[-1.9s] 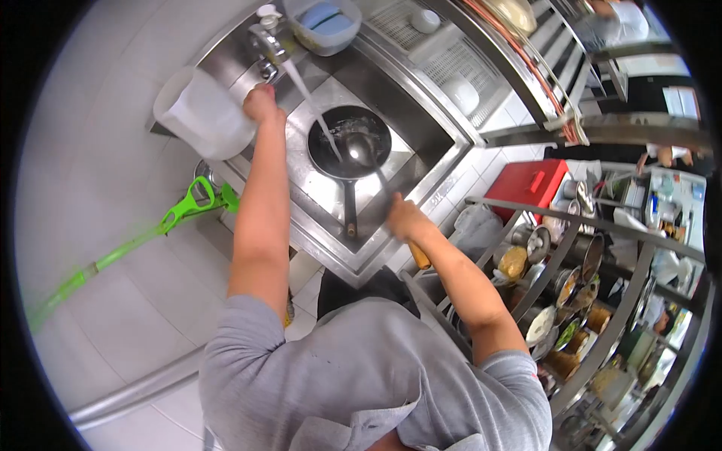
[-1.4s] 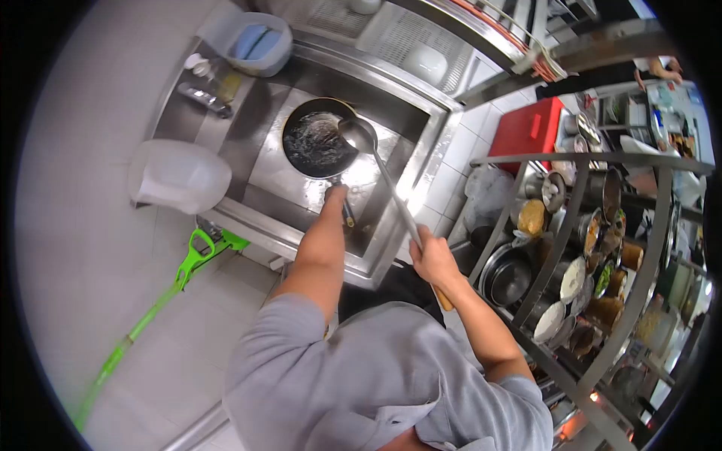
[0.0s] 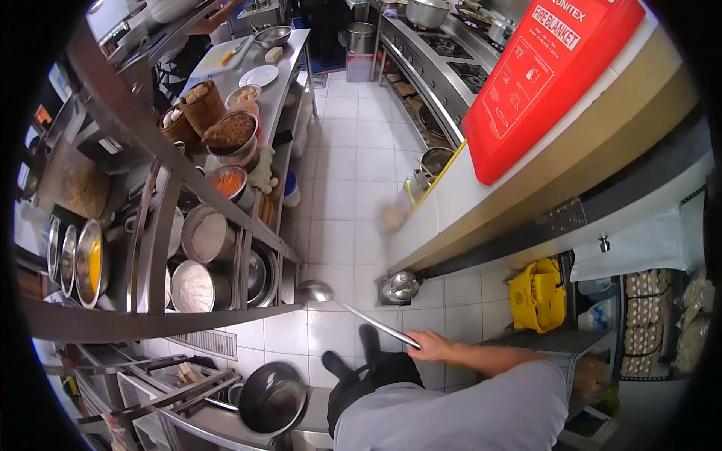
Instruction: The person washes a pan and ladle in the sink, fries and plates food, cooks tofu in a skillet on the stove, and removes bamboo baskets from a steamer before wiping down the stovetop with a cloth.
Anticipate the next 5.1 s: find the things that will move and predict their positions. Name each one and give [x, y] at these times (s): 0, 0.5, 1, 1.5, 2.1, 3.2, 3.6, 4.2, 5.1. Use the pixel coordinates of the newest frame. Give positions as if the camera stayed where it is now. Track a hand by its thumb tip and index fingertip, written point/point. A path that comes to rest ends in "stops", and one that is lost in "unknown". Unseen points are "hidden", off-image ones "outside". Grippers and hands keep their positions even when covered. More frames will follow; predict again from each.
black frying pan with black handle: [272, 398] [358, 184] [361, 95] [411, 75] hidden hidden hidden hidden hidden
long steel ladle with wooden grip: [364, 318] [403, 209] [428, 143] [434, 108] hidden hidden hidden hidden hidden
round wire mesh skimmer: hidden hidden hidden [478, 15] [478, 15] [495, 1] [492, 17] [474, 11] [482, 20]
left hand: [296, 450]/[296, 445] [347, 234]/[342, 235] [355, 118]/[353, 119] [382, 86]/[387, 78] [339, 60]/[337, 64] [347, 36]/[345, 42] [351, 34]/[348, 40] [352, 38]/[348, 45] [326, 15]/[325, 18]
right hand: [411, 346]/[408, 339] [403, 251]/[409, 245] [416, 149]/[426, 150] [387, 91]/[385, 94] [412, 33]/[409, 36] outside/[488, 2] [488, 13]/[488, 18] [472, 10]/[469, 11] [480, 18]/[478, 20]

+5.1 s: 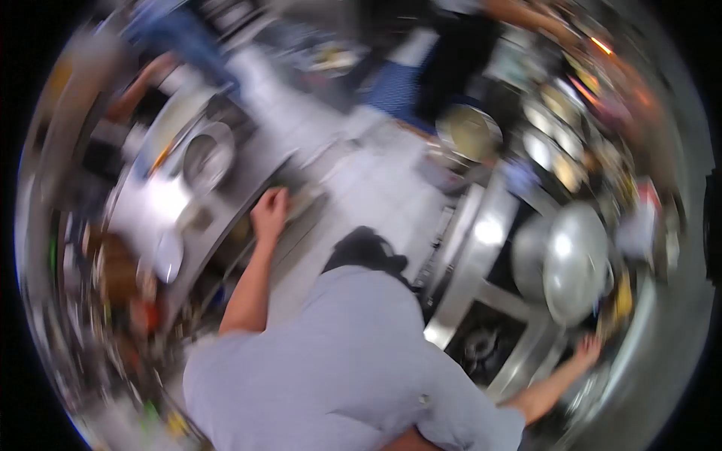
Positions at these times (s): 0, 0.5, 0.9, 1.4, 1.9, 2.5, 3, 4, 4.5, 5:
round wire mesh skimmer: [615, 310] [622, 303] [628, 316] [635, 332] [649, 353] [641, 339] [656, 357] [610, 313] [618, 294] [631, 306]
perforated steel colander bowl: [209, 158] [209, 158] [319, 153] [624, 206] [641, 323] [640, 325] [639, 323] [463, 151] [230, 188] [205, 161]
batch of battered fried shrimp: [623, 299] [630, 302] [635, 310] [640, 320] [654, 339] [639, 320] [628, 307] [472, 136] [235, 181] [207, 158]
left hand: [280, 192]/[281, 193] [216, 180]/[219, 187] unknown

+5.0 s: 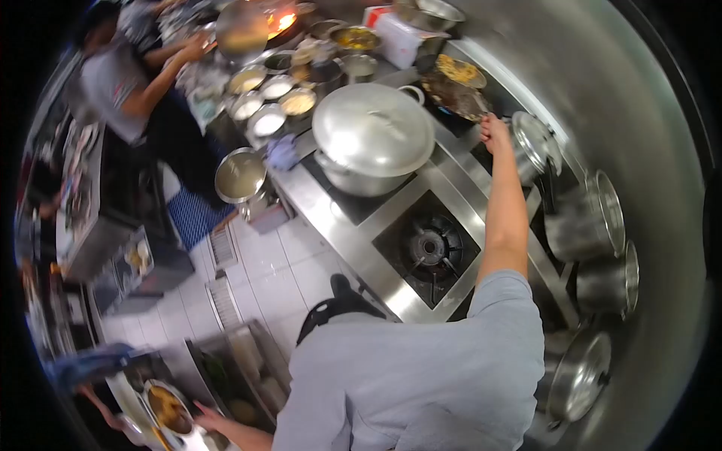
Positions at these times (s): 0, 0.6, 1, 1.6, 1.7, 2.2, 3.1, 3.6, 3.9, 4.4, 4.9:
round wire mesh skimmer: [461, 73] [495, 96] [457, 82] [443, 65] [432, 59] outside outside [496, 67] [479, 99] [440, 78] [443, 57]
left hand: [186, 404]/[185, 408] [259, 333]/[266, 342] [243, 329]/[253, 335] [218, 306]/[225, 311] [215, 304]/[221, 310] [212, 289]/[217, 295] [213, 285]/[221, 293] [219, 312]/[224, 320] [225, 305]/[228, 312] [223, 312]/[230, 320] [228, 301]/[235, 309]
right hand: [487, 113]/[481, 118] [504, 136]/[503, 146] [482, 116]/[477, 124] [460, 94]/[455, 95] [448, 83]/[443, 83] [349, 7]/[345, 6] [362, 6]/[359, 7] [501, 114]/[503, 125] [497, 135]/[495, 146] [461, 112]/[457, 117] [469, 99]/[461, 106]

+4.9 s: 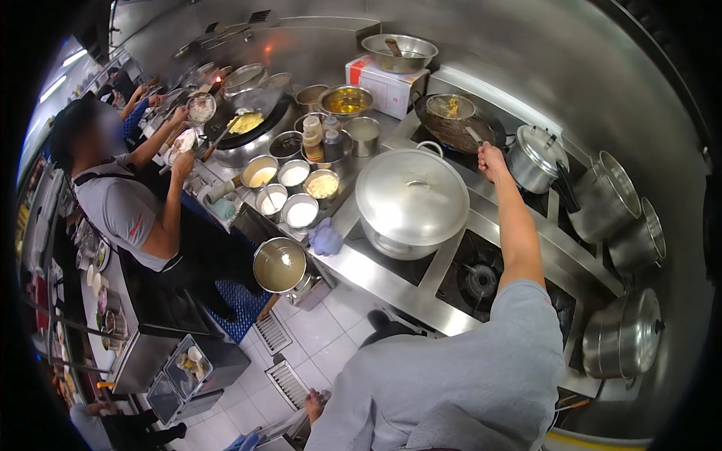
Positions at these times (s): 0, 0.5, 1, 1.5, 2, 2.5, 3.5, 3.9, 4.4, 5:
round wire mesh skimmer: [450, 107] [500, 126] [461, 133] [440, 115] [352, 76] [330, 95] hidden hidden hidden hidden
black skillet with wooden handle: hidden hidden hidden hidden hidden hidden hidden hidden [384, 271] [389, 388]
left hand: [311, 387]/[318, 391] [311, 375]/[318, 381] [315, 386]/[325, 391] [312, 397]/[322, 399] [311, 399]/[321, 404] [286, 381]/[297, 385] [330, 396]/[334, 405] [396, 426]/[386, 433] [396, 428]/[383, 436] [402, 445]/[391, 443]
right hand: [485, 141]/[480, 150] [526, 159]/[529, 170] [494, 165]/[493, 176] [464, 138]/[461, 140] [387, 92]/[384, 94] [316, 89]/[320, 89] [318, 226]/[312, 220] [395, 378]/[398, 376] [376, 288]/[375, 295] [424, 423]/[429, 422]

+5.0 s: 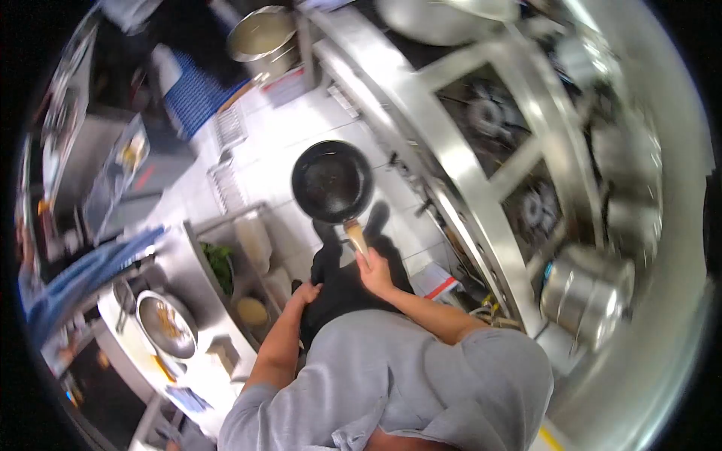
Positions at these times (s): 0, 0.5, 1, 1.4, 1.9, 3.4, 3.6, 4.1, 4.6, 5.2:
long steel ladle with wooden grip: hidden hidden hidden [476, 371] [460, 350] [570, 23] [555, 10] [553, 2] [579, 16] [556, 123]
black skillet with wooden handle: [332, 182] [493, 126] [493, 108] stops
left hand: [322, 284]/[312, 278] [318, 295]/[309, 291] [341, 339]/[332, 334] [319, 321]/[313, 317] [337, 360]/[329, 351] [371, 135]/[356, 125] [382, 119]/[378, 104] [384, 110]/[378, 113] [381, 124]/[370, 118] [309, 227]/[302, 230]
right hand: [360, 250]/[365, 254] [475, 197]/[470, 201] [443, 277]/[441, 272] [491, 377]/[491, 374] [456, 370]/[458, 366] [563, 34]/[563, 40] [551, 21]/[553, 25] [557, 10]/[550, 11] [589, 30]/[579, 26] [566, 148]/[553, 140]

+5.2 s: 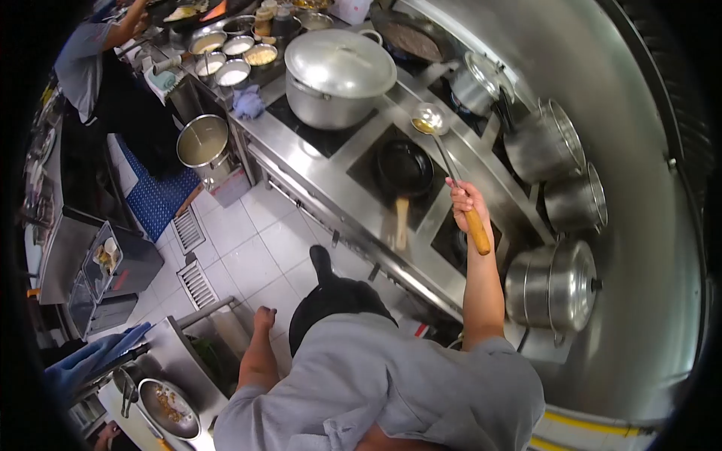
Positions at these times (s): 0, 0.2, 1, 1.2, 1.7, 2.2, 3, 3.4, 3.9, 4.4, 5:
long steel ladle with wooden grip: [447, 165] [438, 206] [461, 221] [472, 195] [444, 54] [445, 47] [454, 219] [465, 273] [475, 410] [452, 407] [460, 400]
left hand: [275, 310]/[270, 314] [272, 325]/[267, 327] [279, 326]/[276, 326] [277, 315]/[274, 316] [257, 288]/[256, 290] [277, 318]/[274, 321] [316, 375]/[307, 377] [330, 395]/[318, 400] [375, 416]/[367, 414] outside unknown
right hand: [463, 181]/[449, 180] [447, 223]/[437, 222] [474, 229]/[460, 228] [491, 207]/[476, 205] [444, 61]/[440, 64] [441, 61]/[442, 65] [443, 241]/[446, 241] [455, 275]/[444, 271] [458, 425]/[459, 423] [455, 399]/[454, 398] [419, 399]/[416, 385]

